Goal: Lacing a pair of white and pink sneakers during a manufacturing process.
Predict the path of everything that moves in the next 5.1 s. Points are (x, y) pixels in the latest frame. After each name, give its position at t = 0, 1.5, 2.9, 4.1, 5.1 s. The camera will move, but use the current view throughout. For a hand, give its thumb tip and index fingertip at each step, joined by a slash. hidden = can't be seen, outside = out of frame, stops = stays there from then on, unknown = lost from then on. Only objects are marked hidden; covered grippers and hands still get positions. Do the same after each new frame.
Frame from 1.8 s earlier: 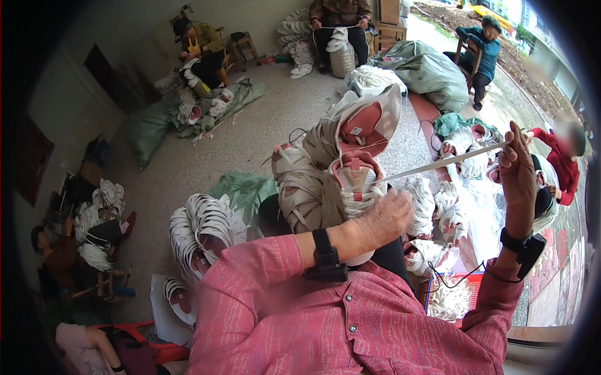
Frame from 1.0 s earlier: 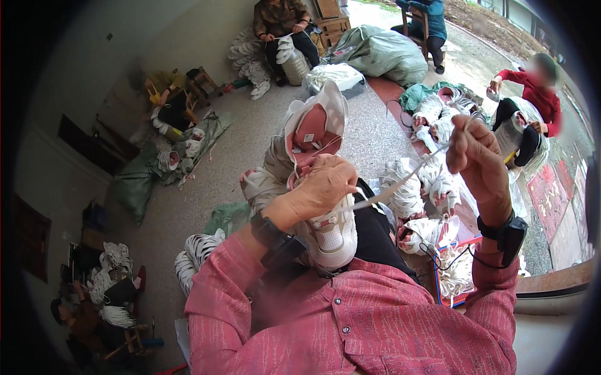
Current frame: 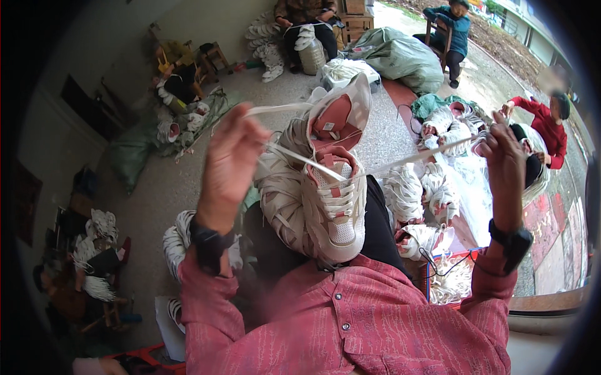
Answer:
white and pink sneaker upper: (336, 204) (350, 207) (354, 204) (326, 206) (303, 213)
flat white shoelace: (346, 181) (345, 194) (345, 191) (326, 184) (304, 193)
left hand: (238, 126)/(245, 106) (345, 180)/(351, 175) (350, 177)/(352, 173) (284, 201)/(306, 208) (200, 200)/(212, 179)
right hand: (502, 129)/(492, 115) (362, 180)/(360, 187) (361, 179)/(354, 170) (338, 173)/(340, 162) (340, 165)/(335, 162)

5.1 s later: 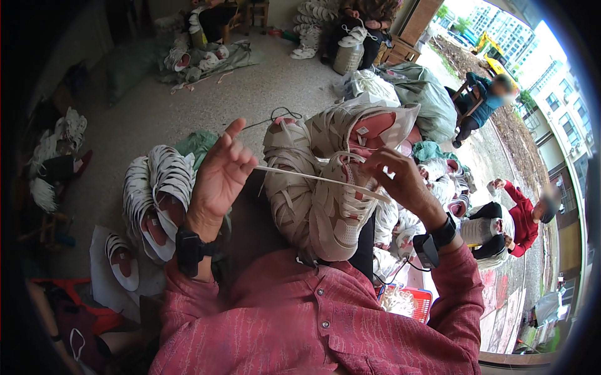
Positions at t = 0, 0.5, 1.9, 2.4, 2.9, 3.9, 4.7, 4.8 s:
flat white shoelace: (338, 184) (336, 191) (346, 194) (345, 194) (348, 195) (357, 190) (353, 189) (362, 191)
left hand: (223, 139)/(244, 123) (252, 154)/(269, 163) (339, 185)/(327, 195) (333, 181)/(329, 177) (331, 178)/(325, 183) (350, 194)/(350, 176) (346, 187)/(333, 192) (350, 188)/(339, 192)
right hand: (372, 173)/(369, 168) (351, 179)/(348, 173) (348, 182)/(345, 175) (348, 184)/(347, 177) (346, 182)/(344, 177) (391, 160)/(390, 155) (419, 158)/(411, 156) (403, 170)/(397, 161)

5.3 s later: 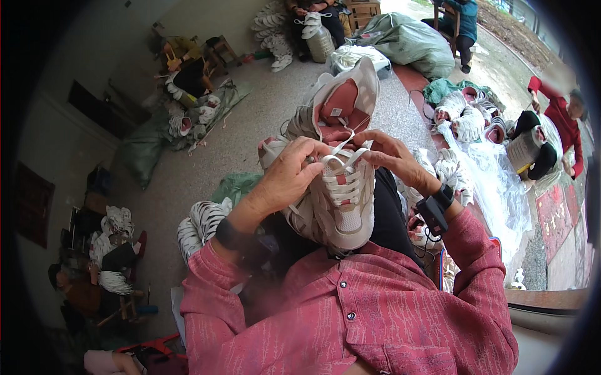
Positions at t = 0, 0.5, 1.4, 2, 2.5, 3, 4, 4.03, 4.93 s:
white and pink sneaker upper: (344, 195) (345, 196) (337, 160) (362, 113) (360, 109) (353, 112) stops
flat white shoelace: (343, 172) (344, 172) (339, 142) hidden hidden hidden hidden hidden hidden
white and pink sneaker upper: hidden hidden (346, 221) (334, 198) (340, 198) (344, 196) (337, 194) (341, 193) (351, 192)
flat white shoelace: hidden hidden hidden hidden hidden hidden (443, 253) (446, 253) (417, 190)
left hand: (322, 179)/(327, 155) (327, 218)/(317, 166) (320, 155)/(309, 145) (349, 104)/(330, 110) (332, 148)/(335, 150) (319, 153)/(320, 147) (322, 164)/(329, 154) (323, 168)/(329, 155) (378, 199)/(382, 218)
right hand: (366, 155)/(354, 141) (384, 157)/(364, 159) (372, 176)/(357, 159) (360, 188)/(353, 161) (341, 150)/(342, 136) (346, 139)/(336, 141) (445, 253)/(446, 257) (447, 251)/(447, 255) (457, 185)/(448, 187)

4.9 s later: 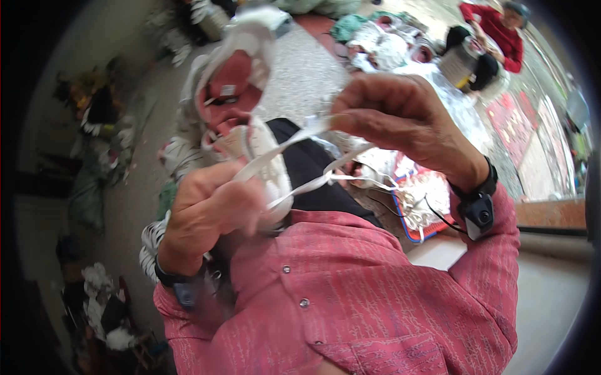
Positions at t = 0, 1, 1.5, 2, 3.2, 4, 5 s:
flat white shoelace: (286, 145) (281, 207) (289, 224) stops
left hand: (236, 177)/(260, 195) (133, 278)/(132, 269) (179, 202)/(184, 192) (257, 184)/(255, 174) (257, 191)/(257, 181) (254, 194)/(257, 182) (254, 194)/(259, 184)
right hand: (343, 120)/(336, 126) (481, 108)/(475, 101) (420, 93)/(414, 88) (281, 179)/(279, 174) (277, 182)/(275, 183) stops

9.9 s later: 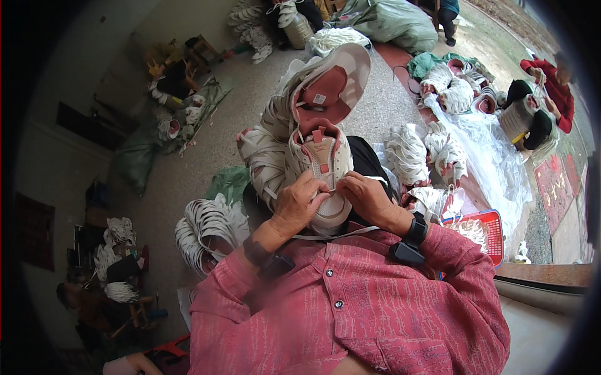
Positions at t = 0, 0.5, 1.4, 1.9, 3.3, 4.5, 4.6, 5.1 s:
flat white shoelace: (336, 236) (334, 237) (328, 237) (322, 237) (314, 238) (320, 238) (320, 239) (325, 239)
right hand: (340, 192)/(340, 189) (341, 193)/(340, 189) (340, 196)/(339, 193) (343, 195)/(340, 187) (335, 200)/(332, 196) (335, 195)/(328, 188) (334, 195)/(327, 189) (336, 192)/(335, 187)

